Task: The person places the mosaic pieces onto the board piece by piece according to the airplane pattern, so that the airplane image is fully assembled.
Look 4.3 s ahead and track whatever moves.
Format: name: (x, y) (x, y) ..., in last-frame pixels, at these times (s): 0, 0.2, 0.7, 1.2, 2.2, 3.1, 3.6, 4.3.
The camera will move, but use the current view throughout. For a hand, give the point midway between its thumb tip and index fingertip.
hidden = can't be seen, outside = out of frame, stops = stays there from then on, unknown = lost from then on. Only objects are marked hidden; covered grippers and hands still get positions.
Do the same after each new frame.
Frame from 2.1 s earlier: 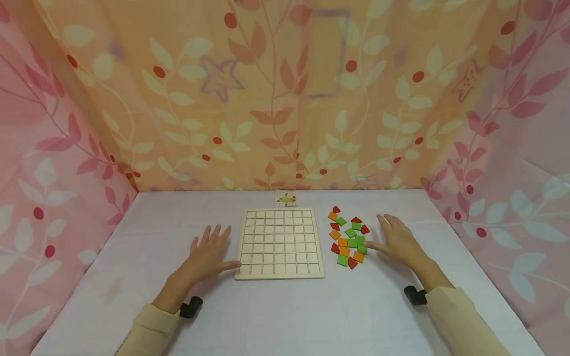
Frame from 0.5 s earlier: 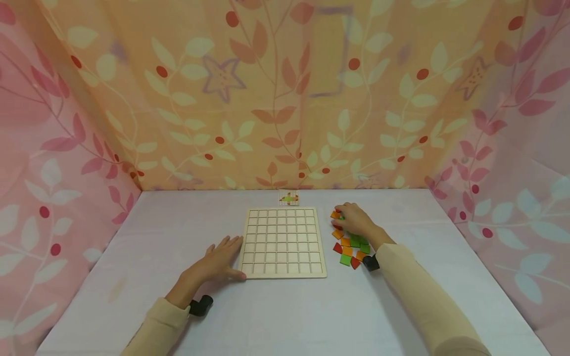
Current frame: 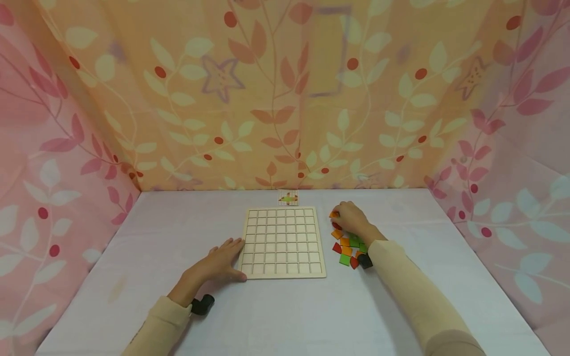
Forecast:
orange square tile: (335, 215) (334, 214) (331, 217) (322, 227) (312, 236) stops
right hand: (332, 218) (333, 218) (329, 220) (319, 229) (309, 239) (314, 230) (331, 218) (338, 209)

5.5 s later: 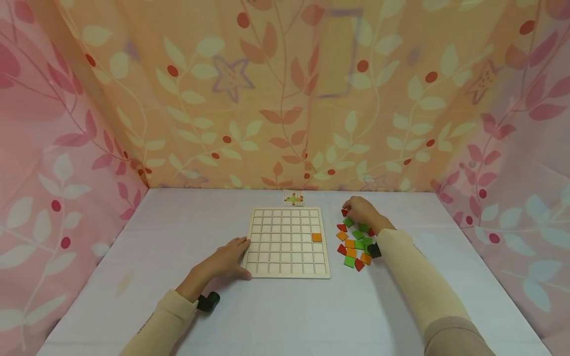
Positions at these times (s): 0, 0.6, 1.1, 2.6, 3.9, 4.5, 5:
red quarter-circle tile: (345, 212) (345, 211) (345, 209) (335, 214) (317, 225) stops
right hand: (346, 213) (342, 214) (342, 214) (331, 218) (312, 229) stops

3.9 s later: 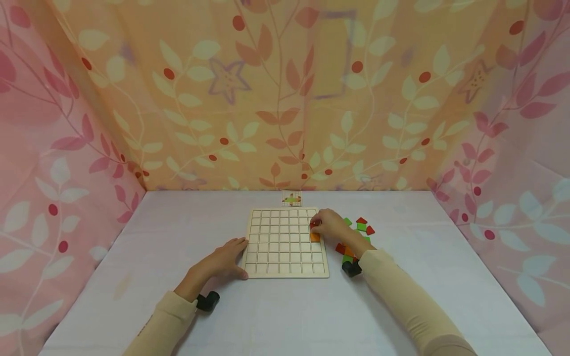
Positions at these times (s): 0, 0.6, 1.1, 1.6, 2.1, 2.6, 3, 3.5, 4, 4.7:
right hand: (310, 229) (310, 230) (313, 227) (331, 224) (353, 226) (366, 230) (369, 232) (373, 234) stops

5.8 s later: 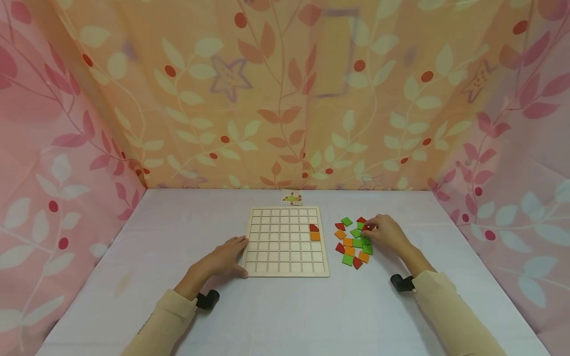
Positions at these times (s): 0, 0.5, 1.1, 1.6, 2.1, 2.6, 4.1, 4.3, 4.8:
red quarter-circle tile: (368, 227) (359, 229) (347, 229) (333, 233) (322, 238) (317, 243) stops
right hand: (363, 231) (355, 232) (342, 234) (329, 238) (317, 244) (312, 248) (328, 234) (336, 228) (340, 232)

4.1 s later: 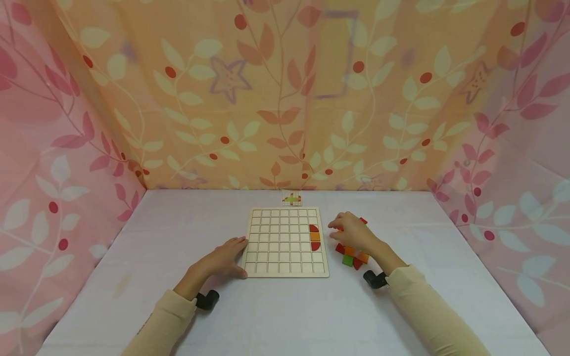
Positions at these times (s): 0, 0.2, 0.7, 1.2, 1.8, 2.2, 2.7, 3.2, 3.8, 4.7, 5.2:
orange square tile: (340, 235) (340, 235) (340, 235) (340, 235) (340, 235) (340, 235) (341, 234) (342, 232) (336, 230) (316, 231) (307, 234)
right hand: (328, 234) (336, 229) (340, 232) (335, 238) (336, 239) (337, 238) (336, 238) (337, 238) (334, 234) (313, 232) (304, 236)

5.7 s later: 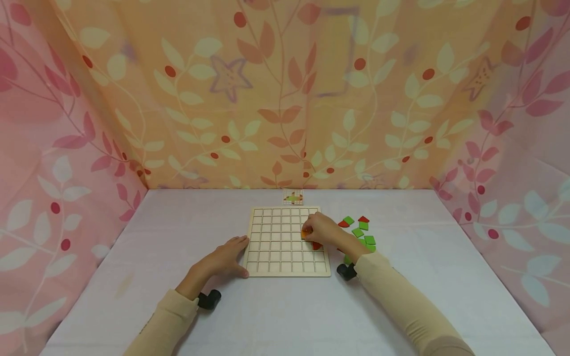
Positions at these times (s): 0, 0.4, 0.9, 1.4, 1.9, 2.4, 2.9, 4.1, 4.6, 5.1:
right hand: (302, 237) (303, 238) (304, 237) (319, 231) (338, 240) (351, 245) (355, 248) (352, 245) stops

